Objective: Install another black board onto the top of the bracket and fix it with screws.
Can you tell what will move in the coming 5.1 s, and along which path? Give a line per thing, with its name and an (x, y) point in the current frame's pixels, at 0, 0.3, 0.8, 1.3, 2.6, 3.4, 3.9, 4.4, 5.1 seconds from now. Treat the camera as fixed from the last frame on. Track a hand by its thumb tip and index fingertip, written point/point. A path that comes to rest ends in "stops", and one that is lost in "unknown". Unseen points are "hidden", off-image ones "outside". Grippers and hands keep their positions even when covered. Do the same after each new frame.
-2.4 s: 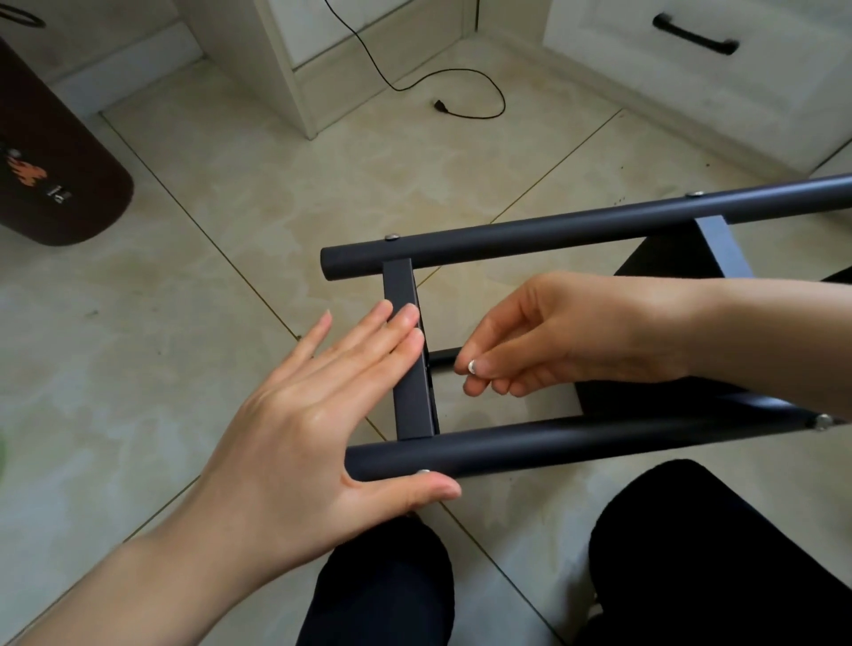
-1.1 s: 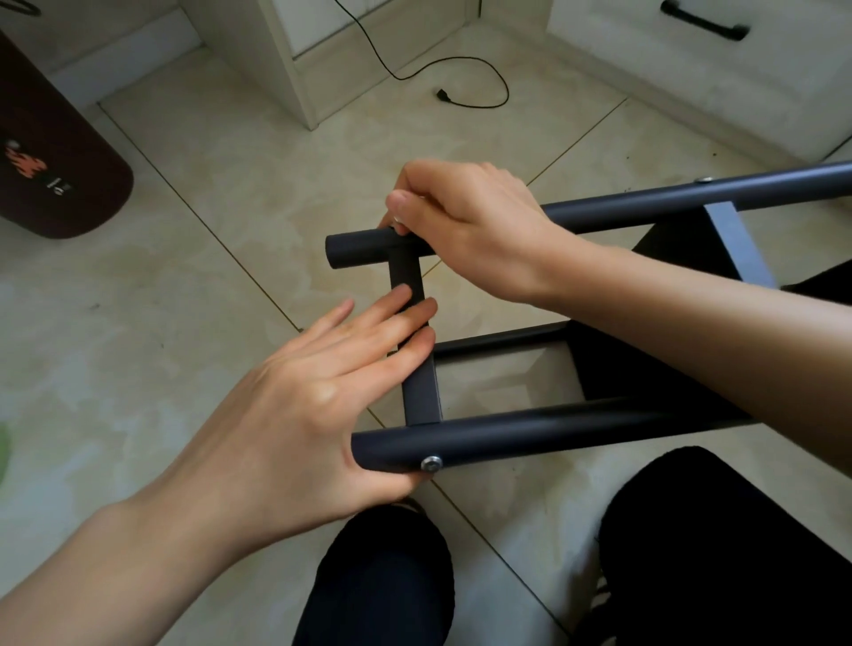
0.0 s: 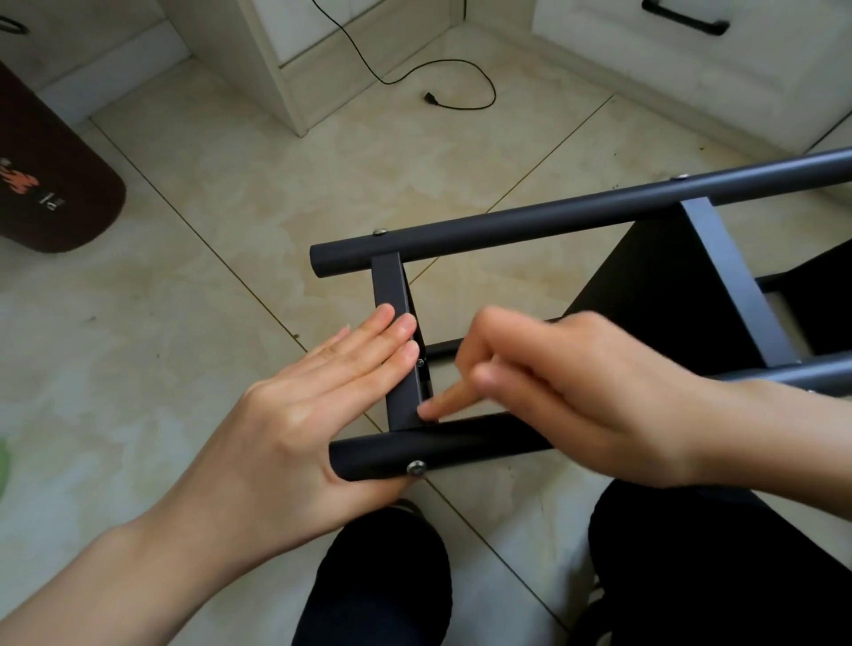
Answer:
black three-tier shelf rack: (686, 300) (687, 300) (686, 301) (676, 287) (671, 278) stops
left hand: (413, 460)/(409, 345) (415, 459)/(423, 341) (442, 497)/(421, 341) (441, 461)/(418, 343) stops
right hand: (457, 351)/(472, 373) (451, 349)/(474, 353) (457, 345)/(481, 345) (448, 373)/(458, 395) (418, 403)/(415, 420) (429, 407)/(417, 430) unknown

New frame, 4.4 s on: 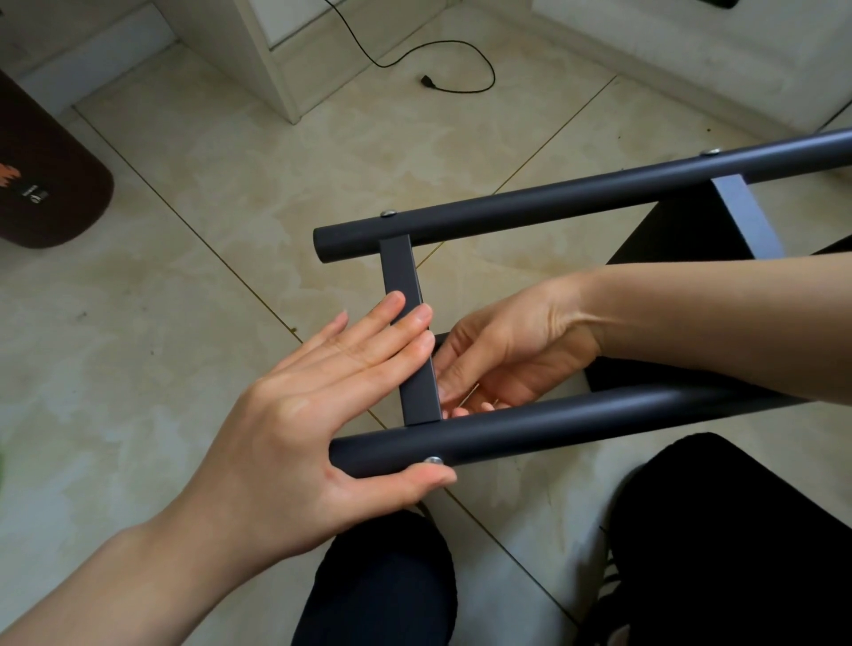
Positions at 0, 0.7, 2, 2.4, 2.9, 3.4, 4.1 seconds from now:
black three-tier shelf rack: (700, 256) (700, 254) (698, 256) (699, 252) (703, 273) (705, 280) (714, 260)
left hand: (452, 463)/(425, 331) (451, 462)/(423, 334) (453, 461)/(425, 334) (454, 459)/(424, 334) (450, 459)/(425, 333) (452, 454)/(423, 337) (454, 455)/(430, 348)
right hand: (438, 400)/(430, 422) (430, 401)/(430, 418) (448, 403)/(448, 426) (465, 391)/(435, 407) (438, 504)/(469, 443) (439, 482)/(486, 451) (427, 382)/(425, 393)

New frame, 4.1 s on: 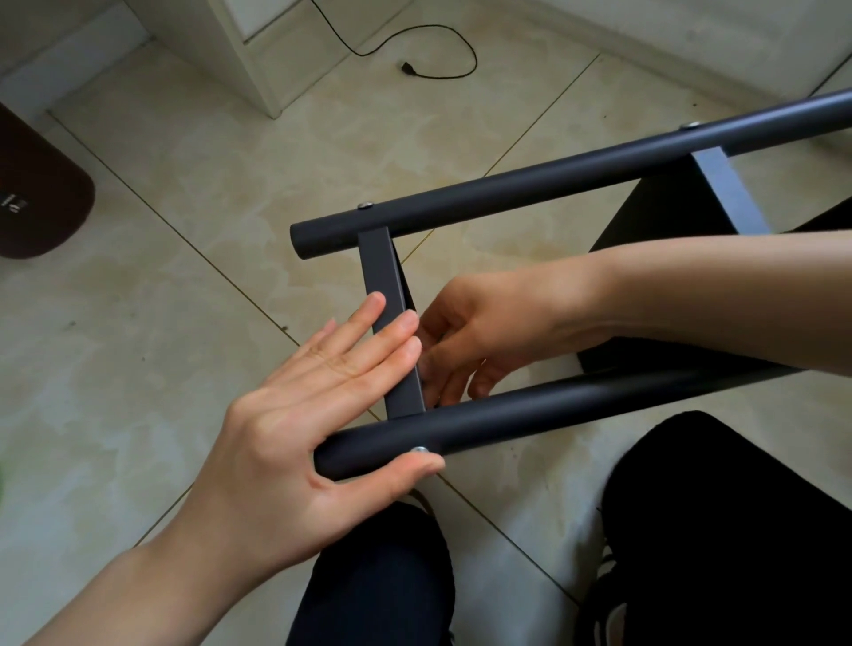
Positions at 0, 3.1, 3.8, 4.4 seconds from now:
black three-tier shelf rack: (690, 237) (698, 229) (699, 226) (725, 305)
left hand: (439, 446)/(412, 340) (447, 451)/(417, 342) (447, 450)/(415, 340) (451, 450)/(347, 343)
right hand: (413, 374)/(412, 385) (426, 404)/(427, 422) (420, 395)/(421, 416) (458, 449)/(467, 428)

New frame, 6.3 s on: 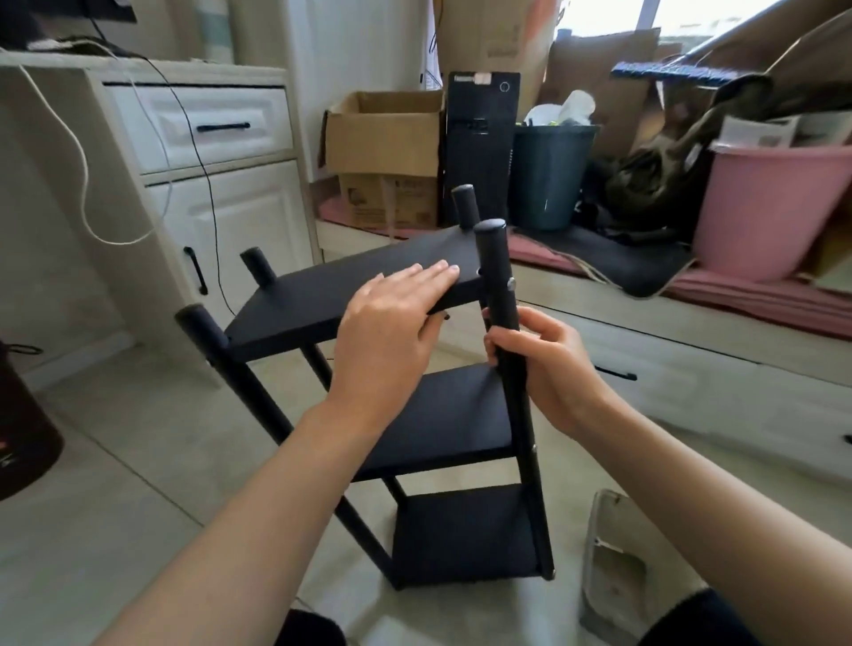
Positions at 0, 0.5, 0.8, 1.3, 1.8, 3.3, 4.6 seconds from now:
black three-tier shelf rack: (439, 420) (473, 425) (480, 422) (513, 420) (570, 443) (551, 426) (553, 430)
left hand: (438, 313)/(448, 264) (373, 317)/(310, 248) (377, 325)/(340, 289) (410, 334)/(421, 317) (476, 346)/(472, 330) (527, 442)/(535, 413) (622, 471)/(624, 451)
right hand: (487, 337)/(479, 320) (578, 355)/(566, 336) (592, 352)/(584, 333) (636, 353)/(641, 325) (725, 404)/(726, 385) (560, 454)/(556, 452) (629, 590)/(646, 611)

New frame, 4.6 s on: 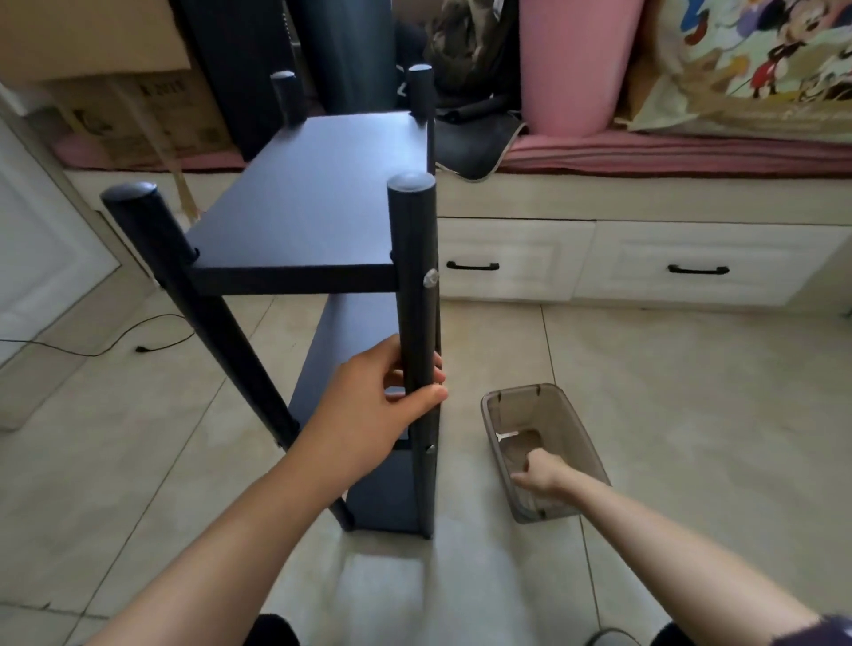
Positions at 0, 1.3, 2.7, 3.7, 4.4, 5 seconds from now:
black three-tier shelf rack: (357, 366) (418, 337) (366, 369) (333, 366) (289, 400) (366, 399)
small silver wrench: (507, 436) (496, 491) (515, 437) (430, 247) (359, 195) (391, 173)
left hand: (446, 385)/(442, 363) (441, 378)/(439, 376) (443, 385)/(433, 365) (409, 391)/(413, 361) (320, 328)/(319, 294) (322, 308)/(341, 279)
right hand: (511, 475)/(529, 486) (516, 500)/(504, 478) (529, 435)/(531, 432) (420, 268)/(417, 278) (342, 223)/(346, 233) (378, 196)/(369, 200)

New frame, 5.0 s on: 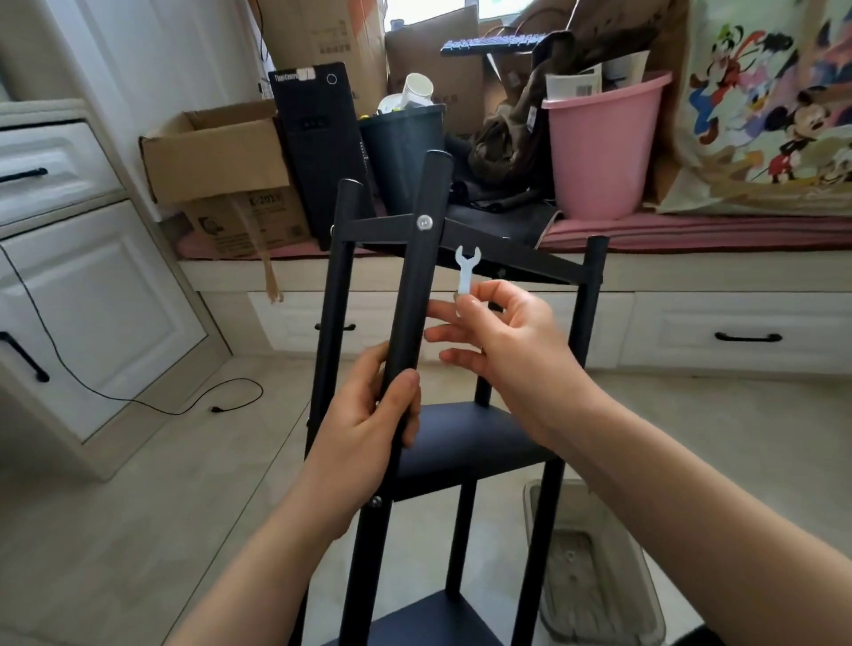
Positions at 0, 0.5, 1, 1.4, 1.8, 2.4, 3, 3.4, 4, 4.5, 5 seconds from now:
black three-tier shelf rack: (446, 446) (452, 439) (460, 445) (460, 446) (459, 443) (448, 444) (430, 445) stops
small silver wrench: (466, 273) (459, 283) (461, 271) (466, 261) (461, 258) (442, 258) (423, 258) (430, 265) (421, 263) (414, 262) (399, 259)
left hand: (413, 372)/(426, 350) (429, 357)/(421, 313) (431, 363)/(425, 316) (437, 366)/(430, 314) (426, 367)/(418, 315) (408, 369)/(406, 317) (390, 365)/(391, 321) (380, 368)/(377, 323) (380, 369)/(377, 326) (374, 372)/(373, 330) (374, 374)/(374, 336)
right hand: (457, 290)/(449, 293) (471, 296)/(449, 310) (466, 284)/(443, 296) (470, 275)/(449, 287) (459, 272)/(439, 273) (441, 274)/(424, 292) (423, 276)/(404, 286) (442, 285)/(422, 294) (431, 282)/(416, 302) (417, 273)/(399, 289) (398, 276)/(384, 293)

